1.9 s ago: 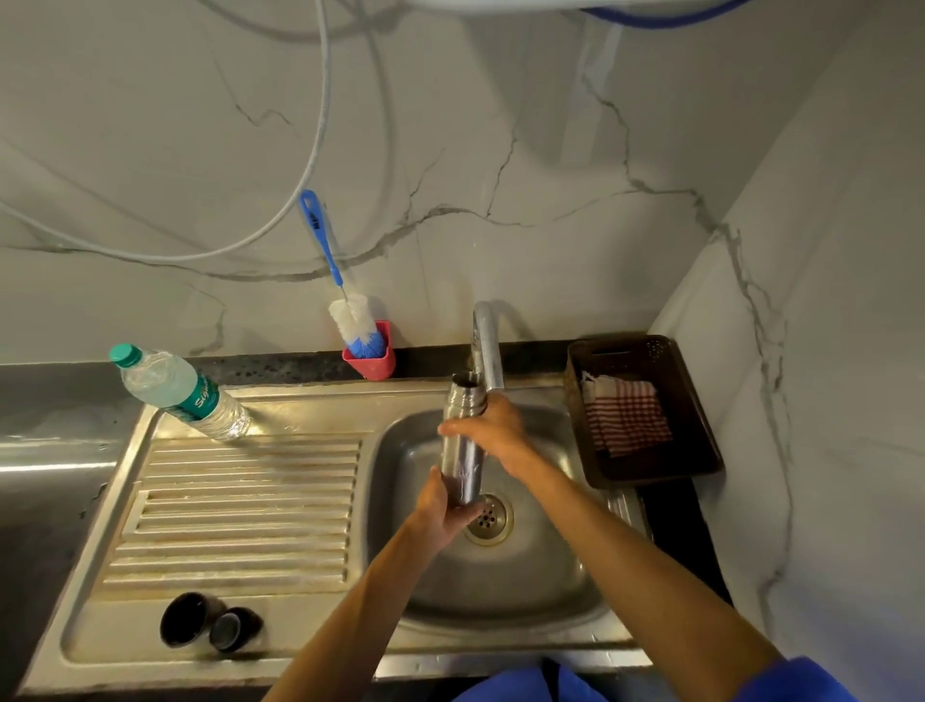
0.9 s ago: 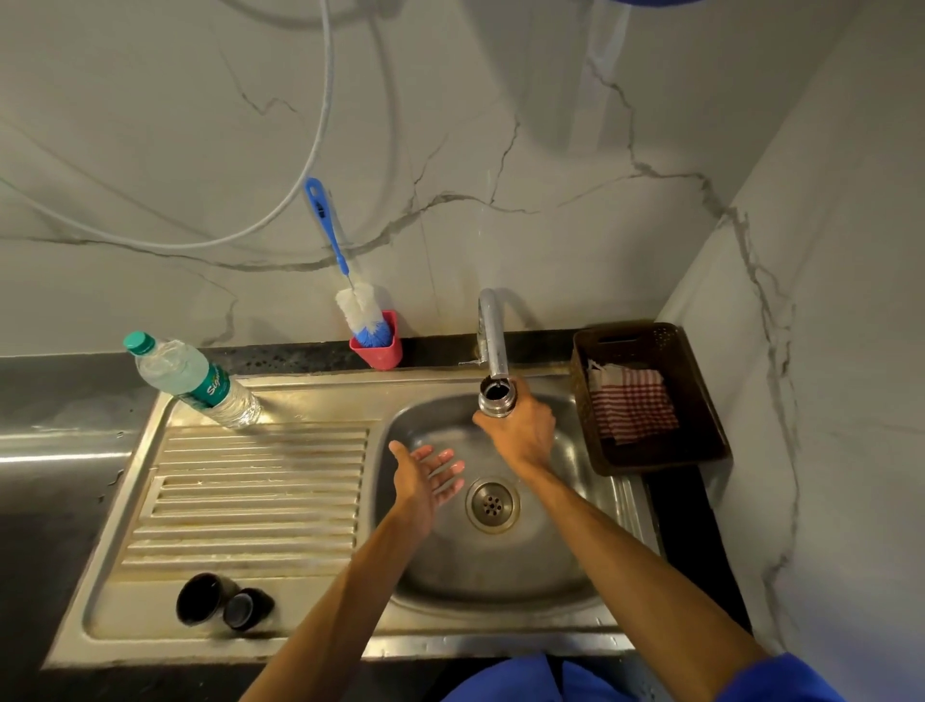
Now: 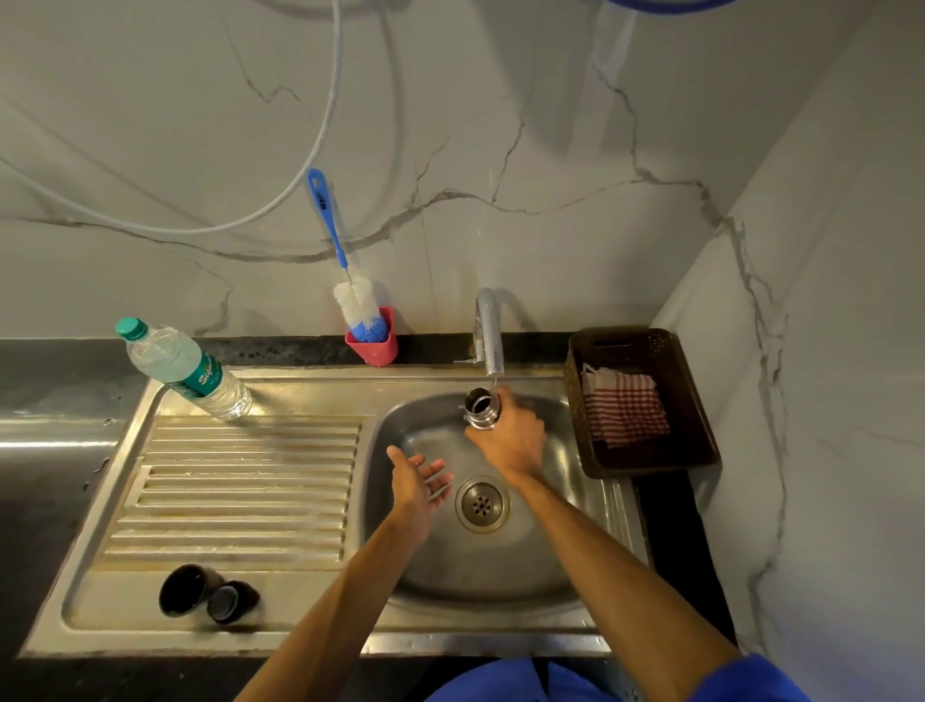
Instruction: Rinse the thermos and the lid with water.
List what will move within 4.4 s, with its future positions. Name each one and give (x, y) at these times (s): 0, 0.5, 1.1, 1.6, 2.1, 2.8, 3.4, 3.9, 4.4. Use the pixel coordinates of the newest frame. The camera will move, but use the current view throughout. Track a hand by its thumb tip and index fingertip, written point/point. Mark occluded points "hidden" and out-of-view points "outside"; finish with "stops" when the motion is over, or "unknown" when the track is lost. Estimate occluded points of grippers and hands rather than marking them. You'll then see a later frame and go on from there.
steel thermos: (483, 415) (492, 423) (494, 415) (462, 444) (397, 396) (467, 456) (475, 448) (487, 435) (493, 420)
left hand: (396, 446)/(429, 458) (395, 448)/(434, 459) (393, 447)/(430, 456) (460, 471)/(445, 478) (423, 428)/(383, 351) (436, 471)/(446, 474) (420, 472)/(423, 479) (454, 462)/(456, 475) (451, 447)/(469, 461)
right hand: (464, 423)/(495, 394) (475, 434)/(497, 404) (470, 426)/(487, 392) (471, 427)/(484, 418) (460, 582)/(468, 559) (446, 446)/(463, 435) (450, 436)/(481, 416) (482, 397)/(508, 399) (473, 439)/(491, 405)

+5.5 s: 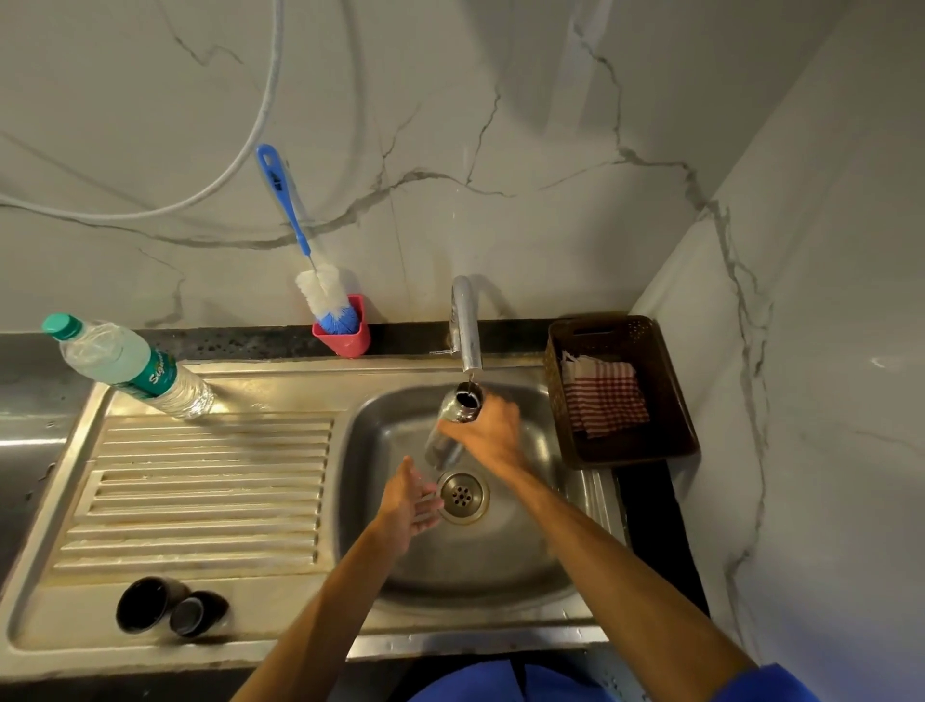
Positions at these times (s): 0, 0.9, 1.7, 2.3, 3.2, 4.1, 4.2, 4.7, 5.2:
steel thermos: (454, 424) (478, 472) (486, 514) (430, 489) (291, 494) outside outside outside outside
black thermos stopper: (197, 614) (197, 614) (197, 614) (197, 614) (197, 614) (197, 614) (197, 614) (198, 610) (214, 600)
left hand: (413, 460)/(430, 480) (375, 482)/(379, 517) (352, 524)/(374, 528) (383, 498)/(411, 503) (335, 514)/(246, 404) outside outside outside outside
right hand: (444, 427)/(460, 407) (468, 443)/(490, 447) (488, 469)/(511, 478) (459, 468)/(474, 461) (381, 458)/(381, 474) (317, 533)/(309, 534) (277, 554)/(269, 557) (139, 669)/(171, 590) (173, 643)/(183, 584)

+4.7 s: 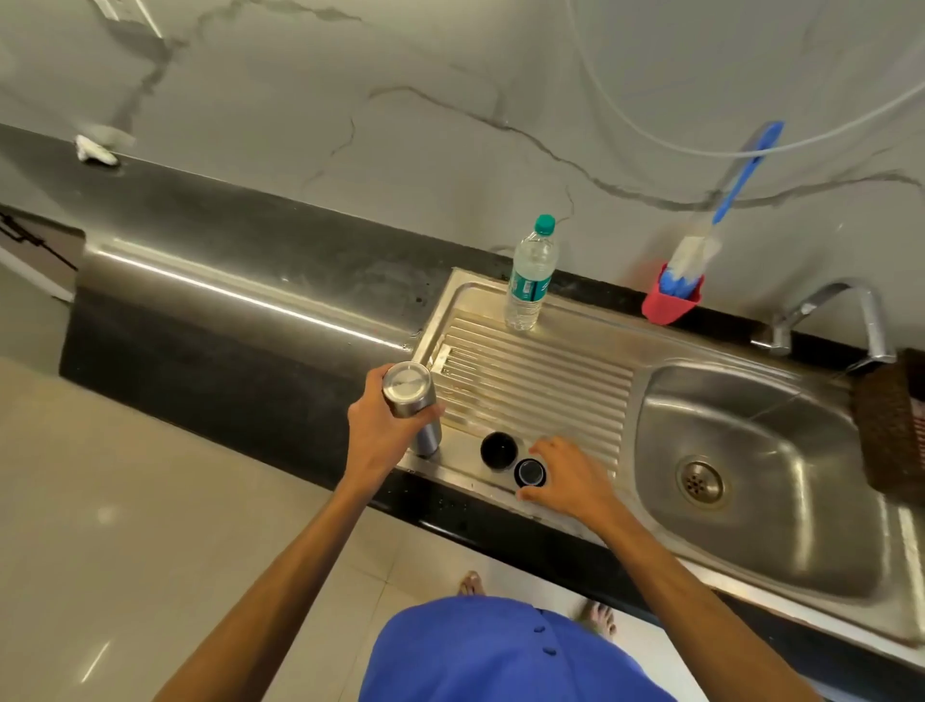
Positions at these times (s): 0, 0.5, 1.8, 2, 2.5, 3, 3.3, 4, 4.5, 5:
black thermos stopper: (530, 473) (530, 473) (802, 400) (793, 395) (802, 373) (791, 373) (806, 377) (799, 383) (785, 469) (787, 395)
left hand: (444, 413)/(405, 368) (442, 437)/(397, 389) (803, 442)/(791, 441) (802, 450)/(791, 450) (801, 452)/(791, 455) (793, 450)/(786, 455) (801, 445)/(794, 452) (787, 442)/(780, 451) (778, 445)/(772, 455) (766, 443)/(762, 451)
right hand: (518, 492)/(531, 448) (524, 488)/(529, 448) (829, 385)/(820, 390) (816, 381)/(804, 380) (840, 354)/(813, 378) (824, 359)/(801, 372) (808, 378)/(819, 369) (834, 365)/(818, 377) (796, 473)/(811, 468) (806, 384)/(797, 390)

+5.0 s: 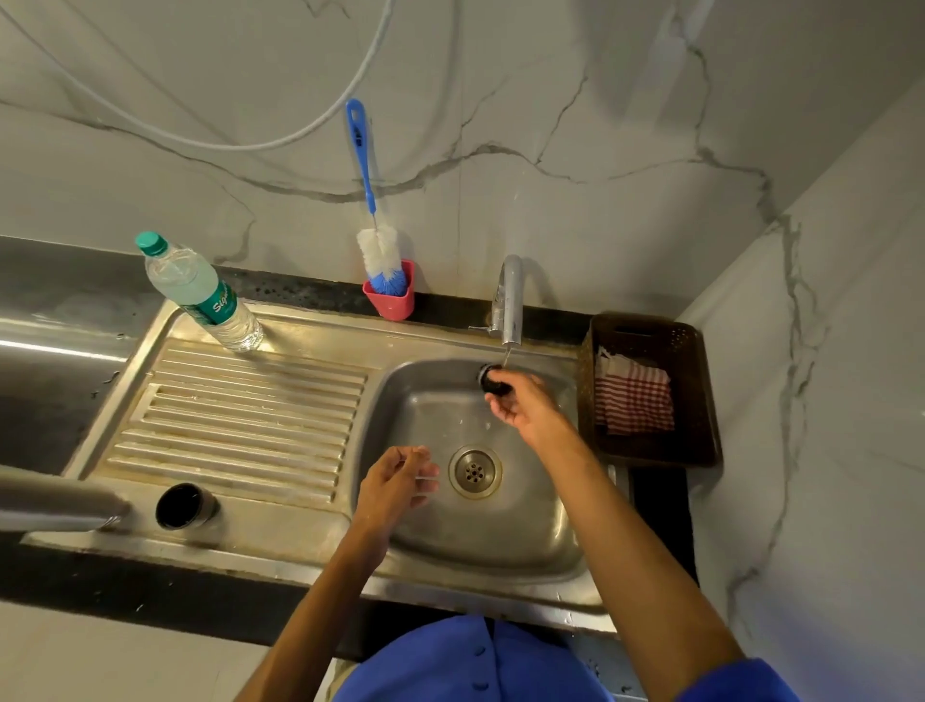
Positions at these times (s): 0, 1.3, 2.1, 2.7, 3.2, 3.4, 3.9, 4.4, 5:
black thermos stopper: (494, 381) (488, 475) (225, 525) (238, 530) stops
steel cup lid with black interior: (185, 507) (185, 507) (185, 507) (269, 432) (497, 383) (496, 364) (511, 363) (500, 356) (526, 360)
left hand: (423, 450)/(429, 457) (348, 495)/(360, 498) (85, 573)/(106, 571) (107, 561)/(128, 562) (323, 452)/(333, 457) (406, 428)/(411, 436) (492, 338)/(508, 351) (492, 377)/(496, 358) (490, 365)/(499, 363)
right hand: (489, 373)/(493, 377) (472, 494)/(489, 473) (175, 547)/(200, 482) (230, 445)/(260, 428) (500, 369)/(483, 389) (494, 355)/(494, 360) (501, 359)/(511, 355) (500, 333)/(503, 349) (498, 362)/(527, 341)

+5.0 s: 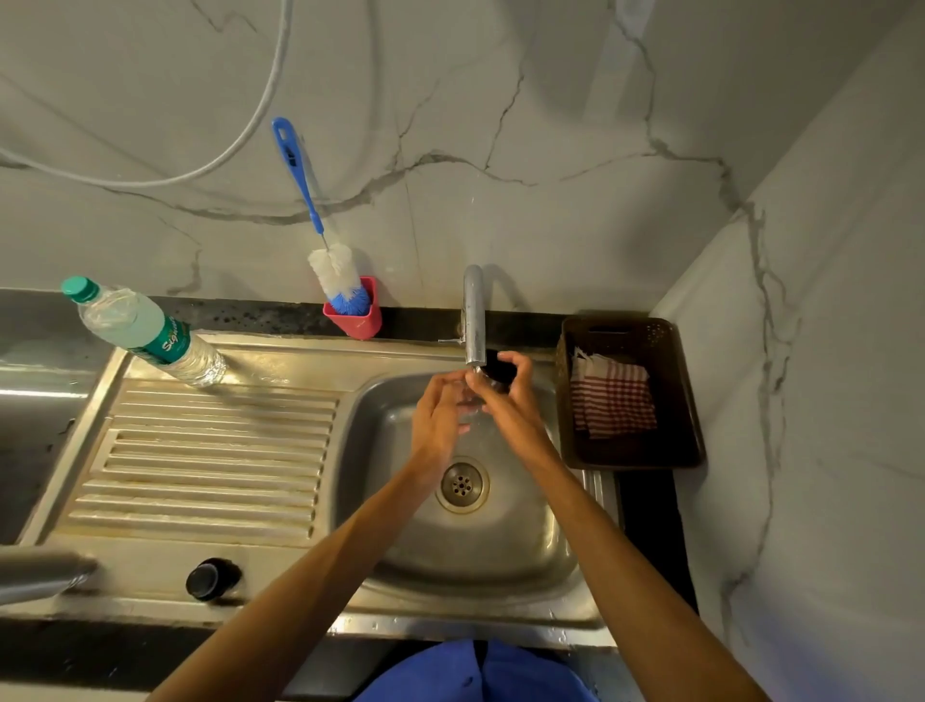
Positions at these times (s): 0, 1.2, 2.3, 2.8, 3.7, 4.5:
steel cup lid with black interior: (496, 373) (453, 406) (473, 399) (479, 394) (483, 381) (483, 386)
left hand: (457, 383)/(468, 379) (400, 403)/(416, 406) (441, 390)/(461, 397) (483, 422)/(477, 391) (455, 388)/(463, 389) (433, 414)/(435, 405)
right hand: (465, 380)/(496, 353) (463, 386)/(434, 420) (478, 395)/(466, 392) (474, 400)/(488, 379) (465, 386)/(484, 380) (458, 398)/(486, 377)

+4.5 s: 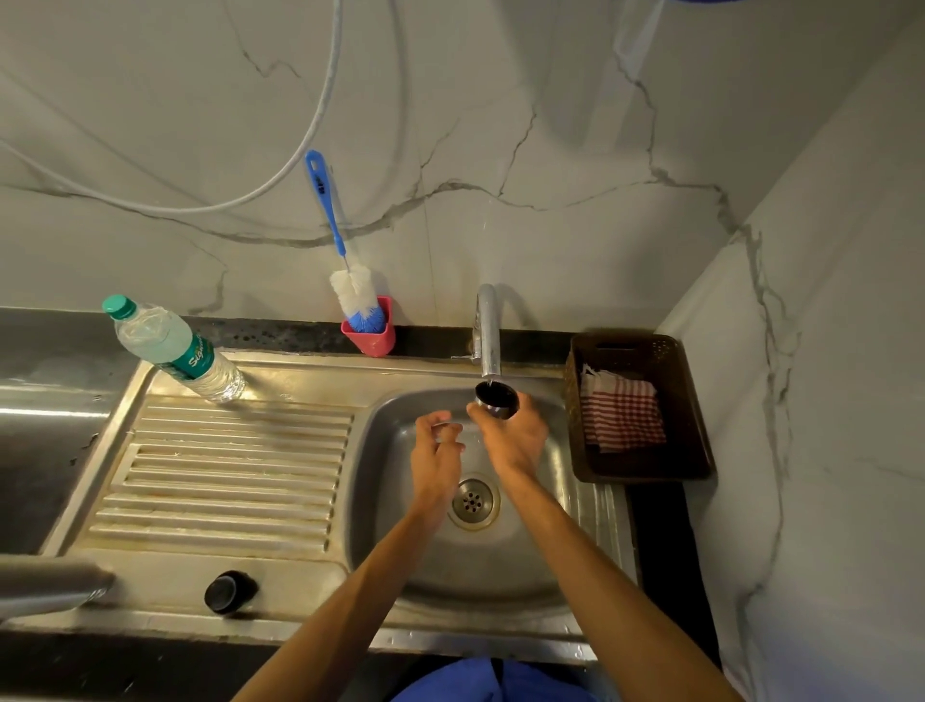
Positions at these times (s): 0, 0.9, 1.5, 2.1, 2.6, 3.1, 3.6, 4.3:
steel thermos: (43, 585) (43, 585) (43, 585) (43, 585) (43, 585) (41, 536) (250, 412) (341, 447)
steel cup lid with black interior: (496, 400) (491, 405) (514, 488) (386, 539) (142, 582) (178, 585) stops
left hand: (449, 426)/(450, 417) (406, 445)/(415, 443) (340, 487)/(349, 482) (210, 565)/(236, 561) outside outside (217, 437)/(166, 389) (371, 450)/(324, 409)
right hand: (472, 411)/(499, 390) (465, 425)/(496, 395) (506, 515)/(529, 487) (365, 545)/(391, 547) (139, 613)/(129, 567) (160, 581)/(177, 542) (445, 415)/(444, 378) (516, 373)/(514, 370)

